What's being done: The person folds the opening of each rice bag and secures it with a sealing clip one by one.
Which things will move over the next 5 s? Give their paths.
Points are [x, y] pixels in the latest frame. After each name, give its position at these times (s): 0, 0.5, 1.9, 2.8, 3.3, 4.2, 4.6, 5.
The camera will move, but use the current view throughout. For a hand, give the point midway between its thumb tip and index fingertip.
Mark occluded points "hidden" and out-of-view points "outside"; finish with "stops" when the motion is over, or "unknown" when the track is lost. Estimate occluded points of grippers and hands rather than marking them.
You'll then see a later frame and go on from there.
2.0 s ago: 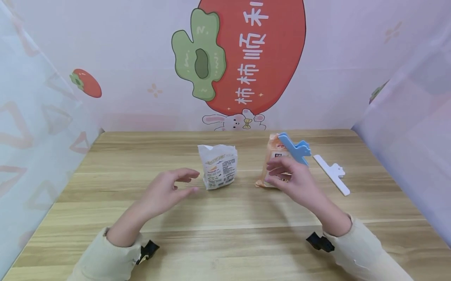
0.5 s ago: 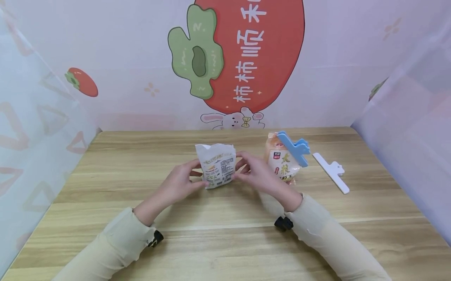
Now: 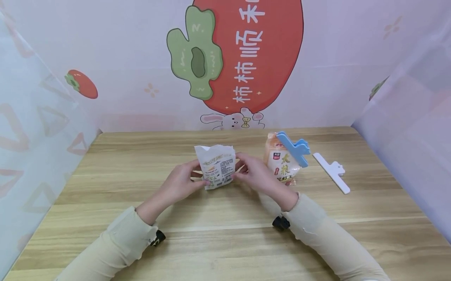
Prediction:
white rice bag: [216, 167] [218, 169] [231, 187] [240, 199] [242, 204] [242, 207] [239, 207] [238, 203]
left hand: [210, 174] [211, 177] [223, 197] [230, 208] [233, 213] [234, 194] [235, 190] [234, 184]
right hand: [229, 168] [232, 172] [245, 194] [254, 203] [255, 208] [254, 192] [245, 190] [244, 185]

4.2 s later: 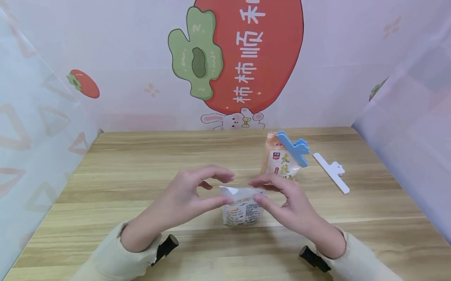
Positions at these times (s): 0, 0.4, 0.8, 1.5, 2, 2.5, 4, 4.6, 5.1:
left hand: [234, 193] [234, 189] [234, 182] [235, 183] [236, 184] [242, 183] [237, 184] [240, 180] [242, 188]
right hand: [254, 191] [244, 189] [244, 184] [241, 185] [243, 187] [248, 187] [259, 192] stops

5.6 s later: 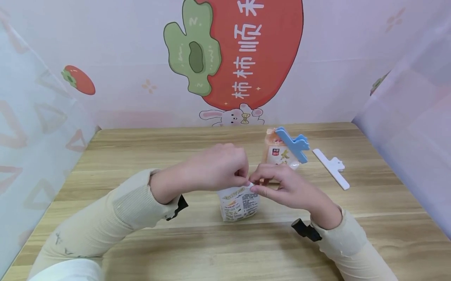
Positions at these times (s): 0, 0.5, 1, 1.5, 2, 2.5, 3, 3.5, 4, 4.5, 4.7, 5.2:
left hand: [241, 188] [236, 186] [231, 190] [228, 191] [227, 186] [235, 189] [229, 192] [223, 190] [221, 187] [219, 185] [220, 185] [225, 188]
right hand: [251, 191] [251, 192] [250, 194] [235, 189] [248, 191] [250, 190] [250, 195] [252, 196] [255, 195] [253, 195] [260, 187] [319, 159]

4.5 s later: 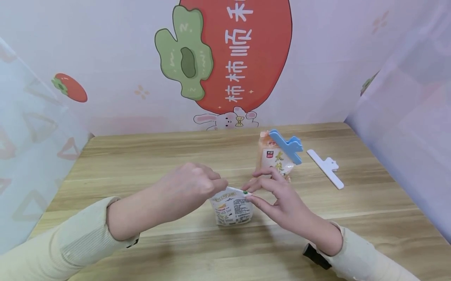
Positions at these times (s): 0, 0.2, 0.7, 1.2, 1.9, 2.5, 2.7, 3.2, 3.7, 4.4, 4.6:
white sealing clip: [326, 168] [326, 168] [326, 168] [326, 168] [326, 168] [325, 168] [325, 168] [330, 168] [336, 160] [331, 155] [321, 161]
left hand: [213, 189] [214, 189] [219, 191] stops
right hand: [247, 198] [255, 189] [312, 160] [330, 146] [331, 156] [330, 165] [330, 165] [332, 161] [339, 153] [339, 146] [329, 151]

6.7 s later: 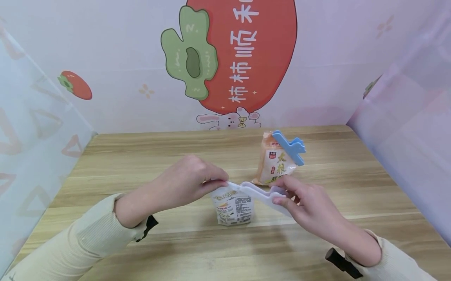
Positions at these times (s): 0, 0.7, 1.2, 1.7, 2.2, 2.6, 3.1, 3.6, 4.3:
white sealing clip: [268, 197] [262, 194] [255, 192] [253, 192] [248, 192] [245, 192] [241, 192] [236, 191] [228, 188]
left hand: [225, 189] [224, 189] [226, 190] [219, 187] [218, 188] [217, 189] [212, 189] [220, 196] [221, 197]
right hand: [274, 198] [267, 194] [260, 192] [259, 192] [255, 191] [252, 189] [248, 190] [245, 188] [236, 187]

